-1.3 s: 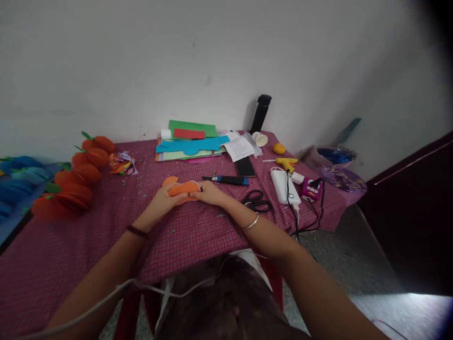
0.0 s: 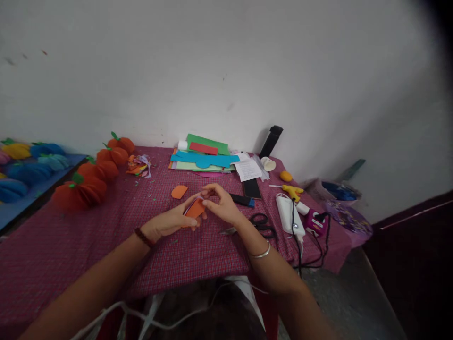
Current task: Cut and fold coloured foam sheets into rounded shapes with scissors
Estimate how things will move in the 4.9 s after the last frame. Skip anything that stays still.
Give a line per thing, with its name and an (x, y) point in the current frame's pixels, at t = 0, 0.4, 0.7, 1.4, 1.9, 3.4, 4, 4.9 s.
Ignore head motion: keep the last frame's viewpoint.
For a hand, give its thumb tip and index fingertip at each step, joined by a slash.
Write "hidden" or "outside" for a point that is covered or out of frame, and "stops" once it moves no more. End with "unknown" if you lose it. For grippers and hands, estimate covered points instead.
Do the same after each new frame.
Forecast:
orange rounded cutout stack: (195, 209) (190, 212) (192, 213) (194, 215) (188, 209) (195, 197) stops
lavender rounded cutout: (190, 205) (191, 198) (196, 199) (204, 200) (216, 187) (196, 203) stops
left hand: (198, 223)/(206, 198) (195, 218)/(201, 216) (197, 222)/(203, 221) (197, 225)/(206, 223) (193, 210)/(202, 208) (190, 205)/(192, 203) (194, 207)/(193, 206) (192, 200)/(195, 196)
right hand: (203, 202)/(203, 192) (200, 205)/(197, 200) (202, 199)/(200, 199) (210, 192)/(209, 195) (229, 179)/(227, 182) (207, 202)/(205, 197) (205, 201)/(202, 194) (207, 194)/(199, 196)

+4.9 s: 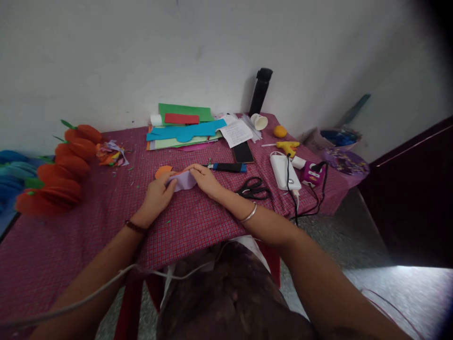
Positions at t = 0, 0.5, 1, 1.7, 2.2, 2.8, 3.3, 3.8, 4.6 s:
left hand: (176, 180)/(179, 175) (171, 178)/(175, 177) (177, 178)/(181, 176) (179, 178)/(183, 176) (185, 184)/(186, 174) (178, 177)/(179, 170) (179, 179)/(182, 181) (173, 185)/(179, 180) (175, 182)/(176, 184)
right hand: (191, 170)/(183, 173) (183, 178)/(181, 169) (182, 179)/(185, 178) (174, 186)/(170, 181) (176, 186)/(172, 183) (178, 177)/(179, 177) (181, 174)/(187, 177) (189, 178)/(182, 177) (188, 177)/(183, 173)

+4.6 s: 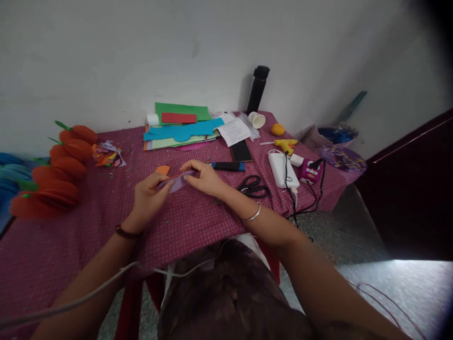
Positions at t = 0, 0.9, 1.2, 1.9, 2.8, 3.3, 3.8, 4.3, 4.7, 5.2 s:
orange rounded cutout stack: (176, 177) (175, 182) (174, 183) (182, 184) (180, 188) (178, 189) (157, 177) (172, 177) (156, 177) (166, 179)
lavender rounded cutout: (177, 182) (184, 173) (184, 175) (184, 175) (182, 179) (182, 180) (182, 175) (180, 166) (171, 169) (174, 165)
left hand: (173, 182)/(174, 184) (188, 193)/(185, 193) (183, 189)/(183, 187) (183, 190)/(182, 187) (187, 189)/(185, 190) (180, 181)/(182, 184) (166, 175)/(165, 174) (177, 180)/(178, 179) (171, 176)/(173, 171) (168, 175)/(171, 170)
right hand: (186, 177)/(181, 173) (188, 168)/(192, 169) (186, 171)/(189, 173) (186, 175)/(185, 177) (185, 178)/(183, 182) (182, 180)/(185, 185) (183, 177)/(184, 177) (188, 172)/(184, 170) (175, 189)/(172, 179) (191, 164)/(196, 168)

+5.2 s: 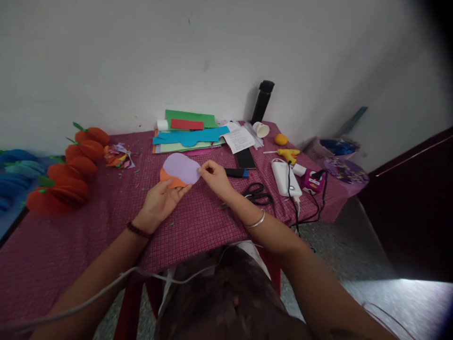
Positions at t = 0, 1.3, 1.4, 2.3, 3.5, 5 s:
orange rounded cutout stack: (174, 181) hidden hidden hidden hidden (185, 197)
lavender rounded cutout: (182, 169) (181, 179) (180, 180) (186, 187) (186, 182) (188, 179)
left hand: (176, 178)/(179, 173) (183, 186)/(182, 173) (183, 187)/(182, 172) (183, 193)/(186, 176) (187, 186)/(183, 172) (172, 174)/(179, 182)
right hand: (199, 169)/(203, 173) (196, 173)/(198, 171) (192, 178)/(194, 169) (195, 186)/(191, 185) (191, 182)/(190, 180) (188, 178)/(188, 180)

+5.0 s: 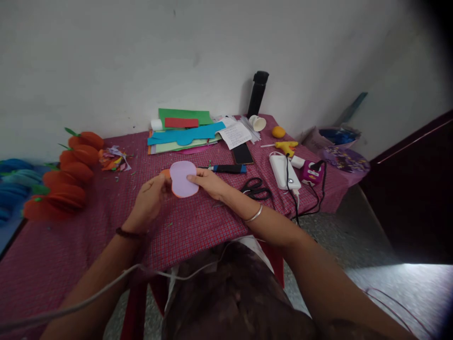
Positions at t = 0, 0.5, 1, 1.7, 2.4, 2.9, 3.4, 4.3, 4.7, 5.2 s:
orange rounded cutout stack: (183, 196) (180, 191) (176, 186) (165, 183) (154, 180) hidden hidden hidden hidden hidden
lavender rounded cutout: (184, 178) (178, 190) (186, 195) (174, 186) (172, 185) (178, 184) (187, 195) (169, 185) (168, 196) (177, 189)
left hand: (167, 174)/(175, 182) (184, 188)/(188, 181) (190, 188)/(191, 179) (178, 180)/(182, 180) (171, 180)/(176, 185) (177, 184)/(176, 176) (193, 193)/(195, 194) (178, 189)/(175, 186) (171, 191)/(171, 193) (184, 186)/(181, 179)
right hand: (184, 177)/(184, 179) (180, 190)/(180, 191) (182, 183)/(190, 186) (182, 178)/(190, 193) (174, 190)/(183, 200) (184, 187)/(194, 192) (182, 186)/(194, 189) (181, 192)/(182, 191) (182, 196)/(178, 192) (178, 190)/(180, 193)

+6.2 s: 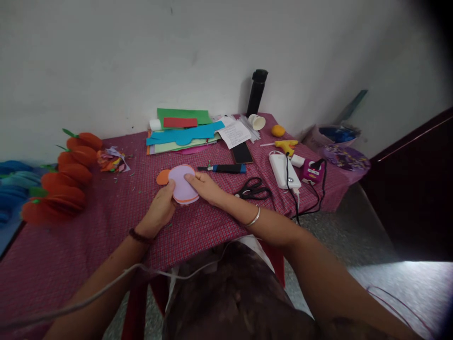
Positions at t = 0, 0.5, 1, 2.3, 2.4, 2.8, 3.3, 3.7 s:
orange rounded cutout stack: (185, 203) hidden hidden hidden hidden hidden hidden (161, 140)
lavender rounded cutout: (183, 183) (171, 182) (174, 182) (174, 190) (172, 190) (169, 183) (152, 141) (151, 128)
black-handled scissors: (247, 191) (247, 191) (247, 191) (239, 197) (239, 198) (241, 191) (191, 134) (172, 121)
right hand: (184, 175)/(185, 186) (175, 192)/(182, 198) (177, 189)/(183, 193) (261, 198)/(240, 189) (260, 194)/(238, 186) (262, 192)/(245, 187) (207, 159)/(195, 146) (186, 142)/(178, 135)

